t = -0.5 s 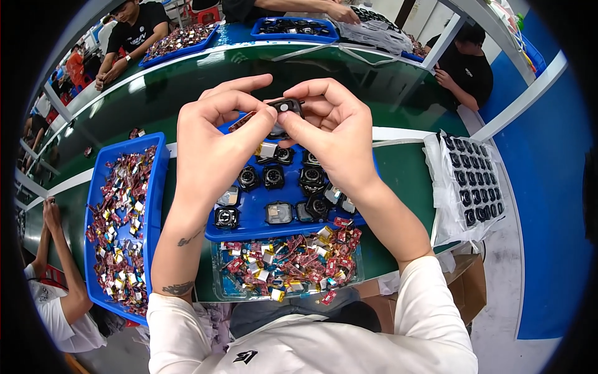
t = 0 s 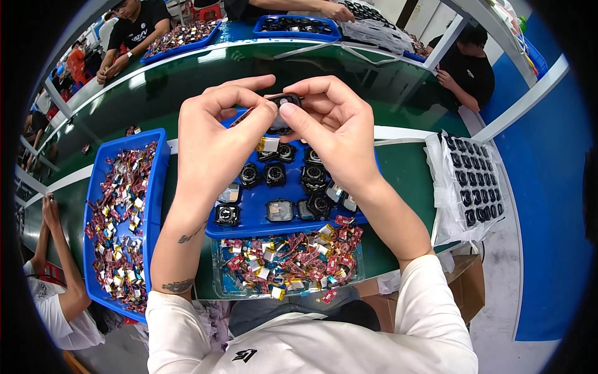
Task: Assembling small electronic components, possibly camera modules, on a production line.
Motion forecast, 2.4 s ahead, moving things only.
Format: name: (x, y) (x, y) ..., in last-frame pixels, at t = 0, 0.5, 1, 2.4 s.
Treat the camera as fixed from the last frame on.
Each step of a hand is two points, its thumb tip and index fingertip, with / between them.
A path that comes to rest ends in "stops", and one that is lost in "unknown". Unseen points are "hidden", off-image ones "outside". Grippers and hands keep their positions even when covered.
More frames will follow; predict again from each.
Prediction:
black watch housing with attached red circuit board and battery: (282, 110) (298, 101) (310, 102) (390, 110)
left hand: (269, 107)/(272, 108) (285, 106)/(281, 97) (294, 117)/(288, 112) (258, 77)/(254, 90)
right hand: (285, 108)/(289, 91) (307, 90)/(306, 77) (312, 92)/(312, 80) (387, 101)/(392, 102)

